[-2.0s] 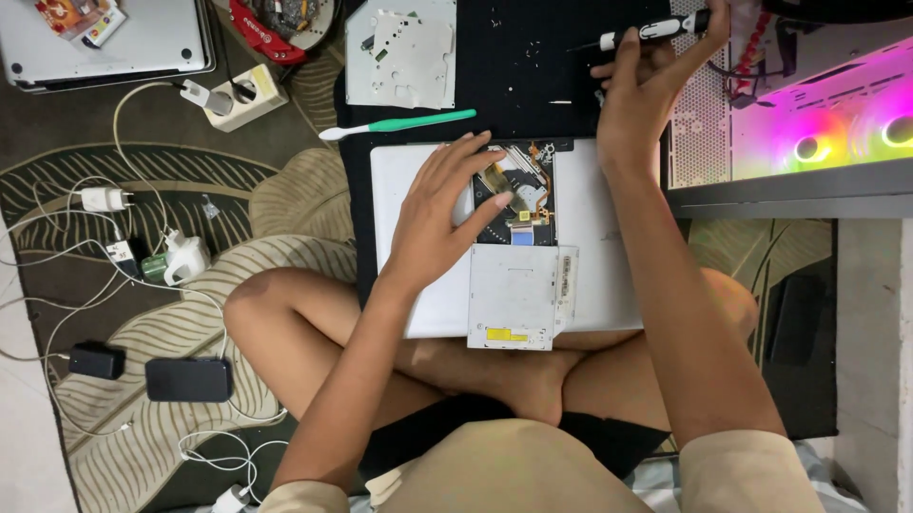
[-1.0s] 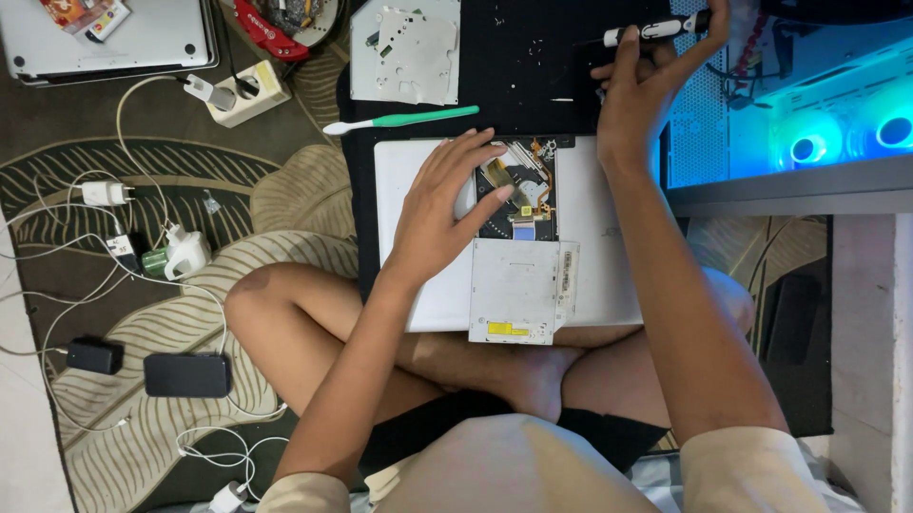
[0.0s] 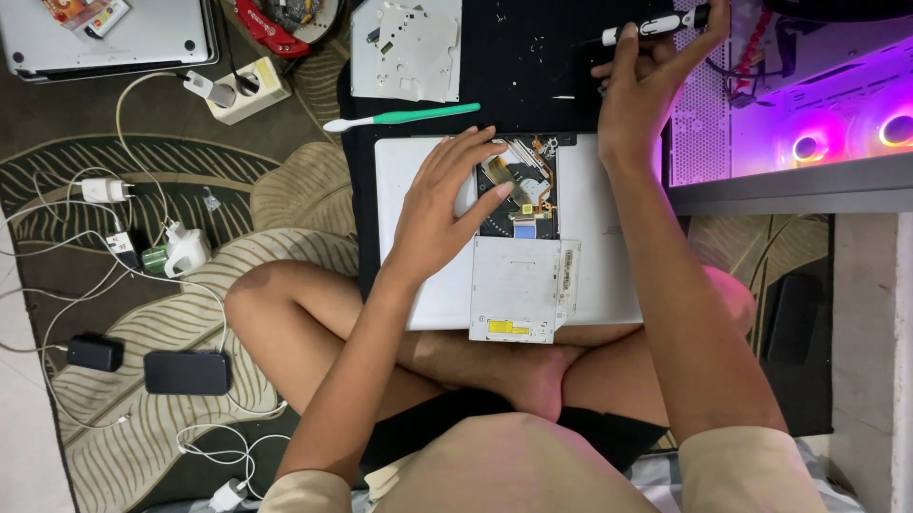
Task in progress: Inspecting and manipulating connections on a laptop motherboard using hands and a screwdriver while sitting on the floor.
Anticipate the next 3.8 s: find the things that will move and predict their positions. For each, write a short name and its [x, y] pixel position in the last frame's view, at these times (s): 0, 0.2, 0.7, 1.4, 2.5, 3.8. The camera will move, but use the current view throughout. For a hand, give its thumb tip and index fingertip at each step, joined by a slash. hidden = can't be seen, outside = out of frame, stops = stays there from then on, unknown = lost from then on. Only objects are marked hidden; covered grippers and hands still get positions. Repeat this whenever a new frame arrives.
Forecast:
black and white screwdriver: [655, 26] [653, 26] [620, 27] [664, 48] [612, 180] [612, 183]
left hand: [510, 190]/[505, 148] [509, 191]/[504, 149] [509, 191]/[504, 149] [511, 192]/[509, 150] [533, 212]/[530, 203] [528, 211]/[531, 202]
right hand: [629, 32]/outside [627, 30]/outside [595, 36]/outside [631, 54]/[740, 5] [592, 192]/[663, 150] [597, 193]/[658, 158]

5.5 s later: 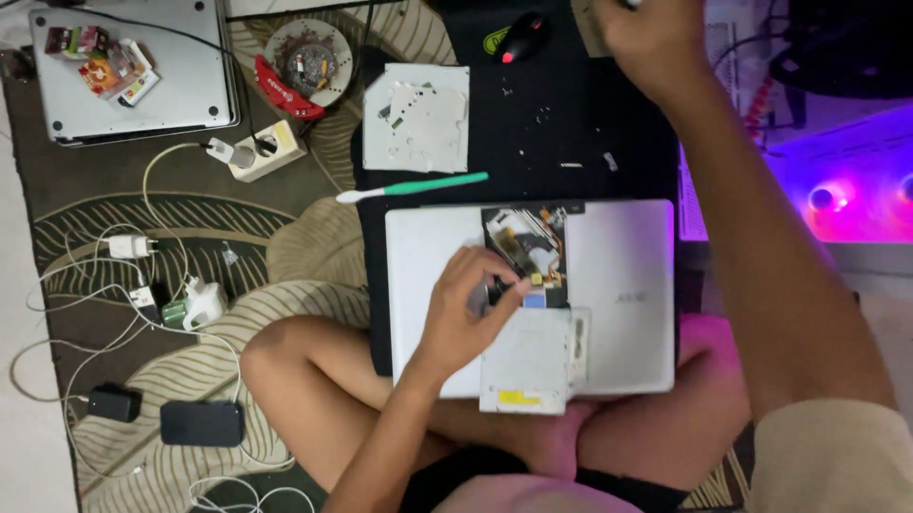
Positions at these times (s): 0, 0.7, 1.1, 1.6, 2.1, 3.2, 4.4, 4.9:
black and white screwdriver: hidden hidden [543, 3] [630, 189] [628, 276] [534, 281] [533, 322] [533, 321]
black computer mouse with red light: [522, 37] [526, 58] [524, 44] [524, 44] [524, 44] [524, 44] [513, 78] [511, 80]
left hand: [525, 289]/[511, 285] [521, 283]/[506, 284] [514, 277]/[506, 279] [521, 276]/[506, 278] [529, 299]/[522, 295] [501, 273]/[503, 276] [500, 307]/[501, 309] [502, 309]/[501, 311]
right hand: outside/[605, 1] [562, 57]/[531, 28] [552, 9]/outside [607, 185]/[622, 153] [647, 273]/[627, 259] [549, 25]/[544, 29] [523, 87]/[511, 54] [518, 89]/[515, 51]

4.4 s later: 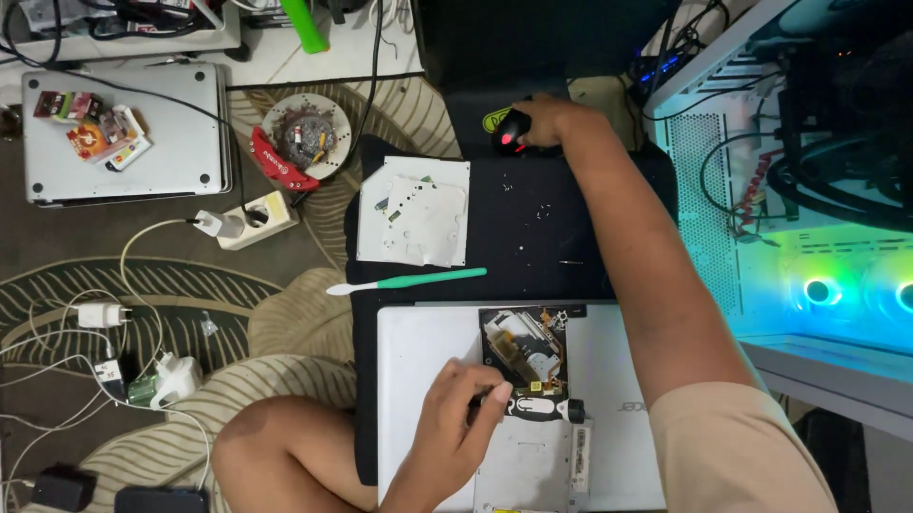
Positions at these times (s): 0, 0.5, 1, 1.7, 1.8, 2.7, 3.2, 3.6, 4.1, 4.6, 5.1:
black computer mouse with red light: [515, 130] [513, 132] [516, 132] [516, 132] [517, 132] [516, 133] [516, 132] [516, 132] [514, 132] [515, 132] [522, 156]
right hand: [526, 142]/[514, 108] [521, 144]/[519, 106] [523, 147]/[522, 108] [523, 151]/[520, 113] [524, 151]/[520, 113] [525, 153]/[520, 111] [520, 154]/[522, 111] [520, 153]/[521, 113] [521, 155]/[518, 112] [523, 153]/[518, 113] [500, 69]/[497, 54]

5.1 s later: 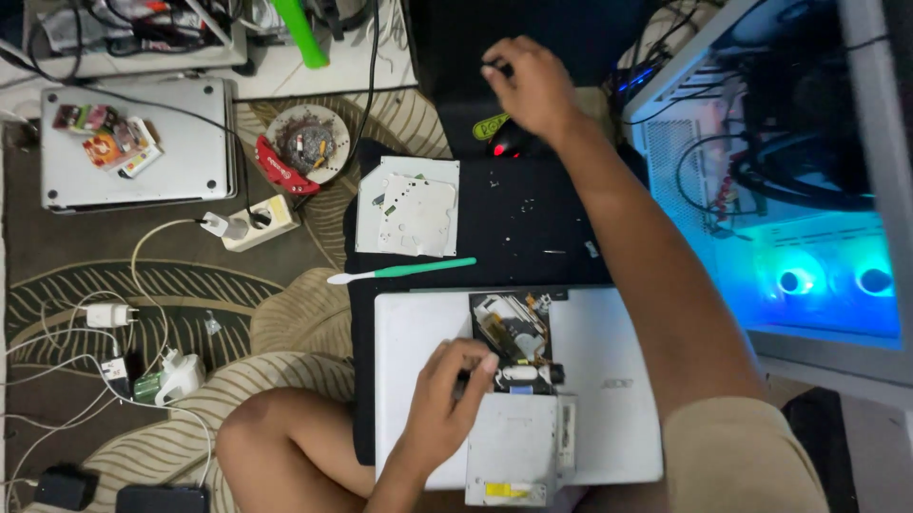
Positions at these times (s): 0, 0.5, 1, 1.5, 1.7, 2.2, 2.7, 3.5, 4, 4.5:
black and white screwdriver: [524, 373] [509, 401] [549, 468] outside outside outside outside outside [691, 427] [627, 312]
left hand: [492, 366]/[492, 367] [477, 385]/[480, 387] [516, 481]/[516, 474] outside outside outside outside outside [511, 435]/[511, 417] [529, 378]/[527, 328]
right hand: [493, 78]/[490, 64] [540, 401]/[550, 348] [543, 483]/[544, 446] outside outside outside outside outside [635, 417]/[772, 435] [591, 313]/[700, 306]

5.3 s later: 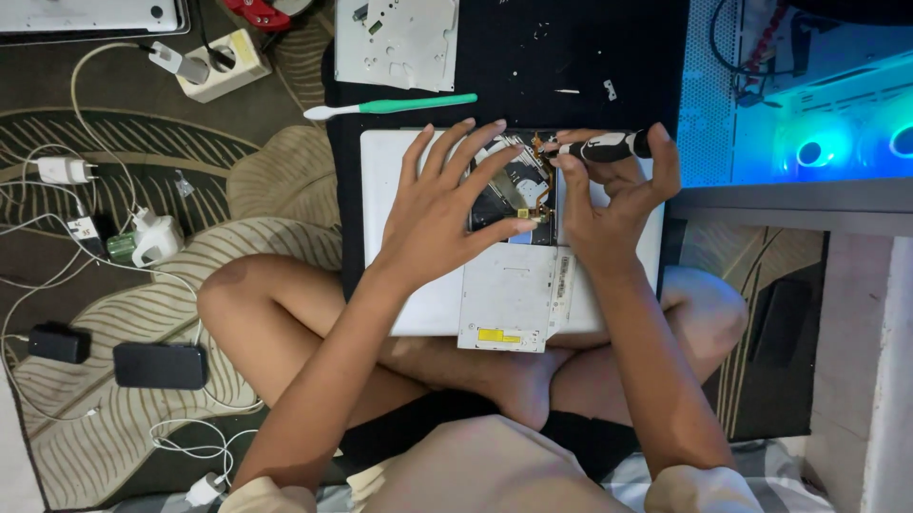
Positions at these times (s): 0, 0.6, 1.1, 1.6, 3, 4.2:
black and white screwdriver: [605, 147] [595, 149] [588, 149] stops
right hand: [571, 163]/[665, 131] [569, 161]/[654, 123] [552, 169]/[640, 132] [561, 167]/[643, 122] [562, 165]/[631, 128] [557, 162]/[627, 122]

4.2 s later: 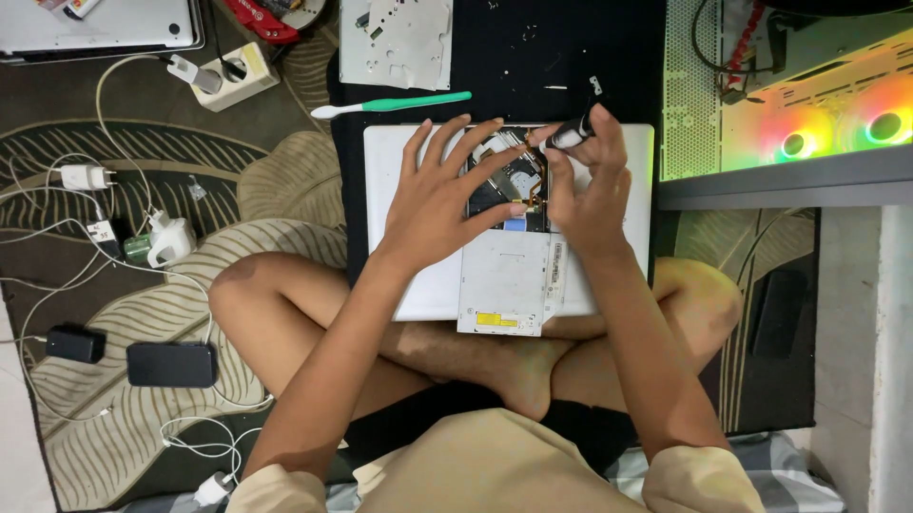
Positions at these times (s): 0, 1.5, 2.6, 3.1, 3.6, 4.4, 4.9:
black and white screwdriver: [571, 133] [622, 100] outside [614, 153] [594, 163] stops
left hand: [526, 208]/[524, 151] [526, 212]/[522, 142] [498, 172]/[490, 122] [494, 173]/[486, 146] [518, 200]/[523, 187] [516, 197]/[502, 194] [514, 197]/[502, 196]
right hand: [548, 151]/[610, 106] [576, 103]/[605, 75] outside [612, 157]/[686, 115] [577, 168]/[638, 123] [571, 176]/[650, 125] [569, 178]/[643, 129]

